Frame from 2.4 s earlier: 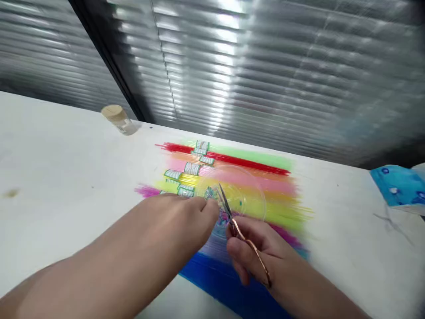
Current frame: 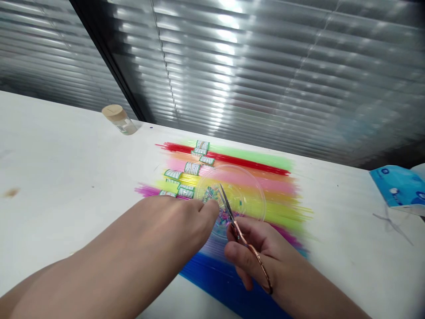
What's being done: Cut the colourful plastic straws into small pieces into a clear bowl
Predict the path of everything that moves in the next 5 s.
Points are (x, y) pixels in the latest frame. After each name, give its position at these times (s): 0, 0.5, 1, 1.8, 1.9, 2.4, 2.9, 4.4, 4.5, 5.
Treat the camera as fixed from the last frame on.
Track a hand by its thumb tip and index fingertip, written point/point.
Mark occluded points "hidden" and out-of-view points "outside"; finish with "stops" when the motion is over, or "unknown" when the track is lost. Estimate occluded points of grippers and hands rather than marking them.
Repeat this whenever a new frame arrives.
left hand: (183, 221)/(207, 226) (186, 222)/(209, 224) (185, 221)/(210, 223) (189, 224)/(210, 229) (190, 226)/(211, 231) (189, 223)/(207, 234) (187, 220)/(203, 223) (182, 218)/(202, 225) (179, 219)/(198, 229) (180, 220)/(198, 231)
right hand: (213, 249)/(239, 263) (213, 248)/(239, 265) (214, 245)/(242, 269) (213, 261)/(236, 268) (214, 263)/(236, 269) (214, 255)/(236, 265) (216, 243)/(240, 263) (215, 242)/(235, 260) (214, 242)/(237, 260) (213, 247)/(235, 262)

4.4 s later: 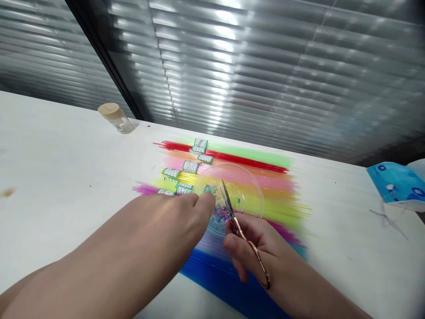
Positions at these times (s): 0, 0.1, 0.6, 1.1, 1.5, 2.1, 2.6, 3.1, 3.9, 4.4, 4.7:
left hand: (181, 217)/(201, 224) (178, 217)/(197, 228) (179, 219)/(197, 229) (188, 220)/(211, 223) (187, 217)/(209, 216) (186, 215)/(206, 216) (193, 222)/(212, 226) (175, 219)/(205, 216) (179, 218)/(204, 211) (176, 226)/(201, 211) (189, 219)/(212, 217)
right hand: (213, 241)/(235, 257) (213, 240)/(236, 257) (212, 245)/(235, 259) (213, 249)/(234, 262) (214, 248)/(236, 260) (214, 257)/(234, 265) (212, 254)/(233, 262) (215, 238)/(238, 257) (221, 246)/(234, 266) (223, 243)/(238, 263) (214, 254)/(238, 262)

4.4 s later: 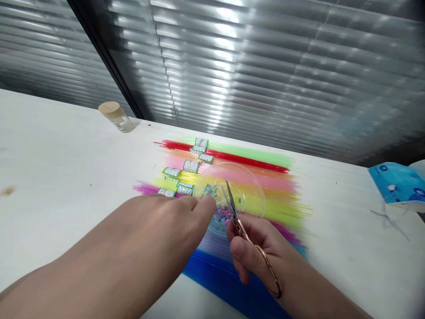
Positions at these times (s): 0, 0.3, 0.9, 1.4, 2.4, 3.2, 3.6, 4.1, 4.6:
left hand: (175, 225)/(201, 211) (188, 219)/(212, 217) (188, 223)/(211, 216) (174, 220)/(196, 220) (184, 214)/(207, 219) (181, 220)/(206, 215) (175, 220)/(205, 212) (189, 225)/(211, 215) (173, 224)/(205, 212)
right hand: (222, 244)/(237, 264) (213, 255)/(237, 263) (215, 257)/(237, 264) (216, 237)/(238, 256) (221, 240)/(235, 259) (215, 240)/(234, 255) (218, 253)/(236, 264) (215, 248)/(232, 259) (217, 240)/(238, 257)

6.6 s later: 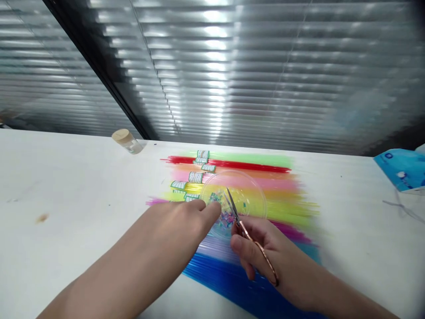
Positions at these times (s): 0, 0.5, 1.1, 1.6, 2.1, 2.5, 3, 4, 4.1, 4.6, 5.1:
left hand: (195, 226)/(211, 225) (193, 221)/(217, 224) (189, 218)/(210, 223) (185, 220)/(211, 221) (184, 222)/(207, 222) (192, 225)/(214, 230) (191, 226)/(215, 219) (185, 228)/(204, 224) (188, 230)/(209, 222) (192, 229)/(216, 223) (189, 226)/(212, 220)
right hand: (218, 244)/(242, 258) (217, 243)/(241, 257) (219, 238)/(246, 261) (222, 236)/(247, 261) (221, 237)/(248, 263) (216, 253)/(242, 261) (217, 247)/(243, 261) (218, 247)/(243, 264) (217, 248)/(243, 265) (216, 248)/(243, 265) (216, 245)/(244, 268)

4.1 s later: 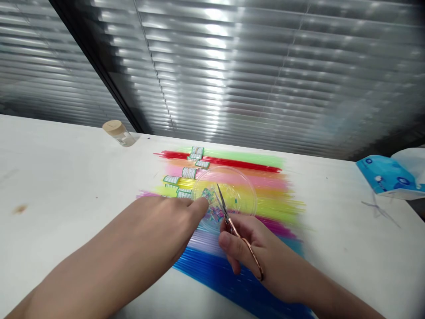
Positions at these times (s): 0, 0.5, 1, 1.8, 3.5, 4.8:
left hand: (179, 223)/(201, 215) (183, 222)/(208, 217) (181, 219)/(204, 214) (189, 224)/(207, 222) (190, 221)/(197, 228) unknown
right hand: (207, 239)/(232, 256) (207, 238)/(232, 255) (207, 236)/(232, 259) (206, 249)/(231, 260) (205, 250)/(230, 261) (204, 258)/(229, 263)

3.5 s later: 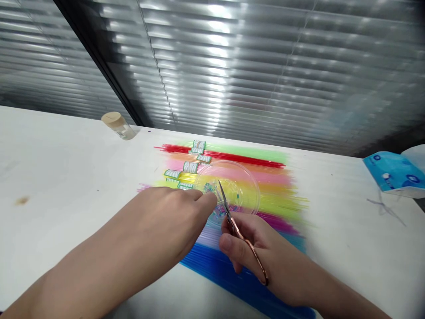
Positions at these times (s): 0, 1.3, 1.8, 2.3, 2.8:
rose-gold scissors: (230, 219) (229, 223) (229, 223) (228, 221) (259, 193)
right hand: (206, 246)/(232, 257) (206, 255)/(231, 259) (206, 255)/(232, 264) (205, 247)/(232, 262) (236, 202)/(251, 221)

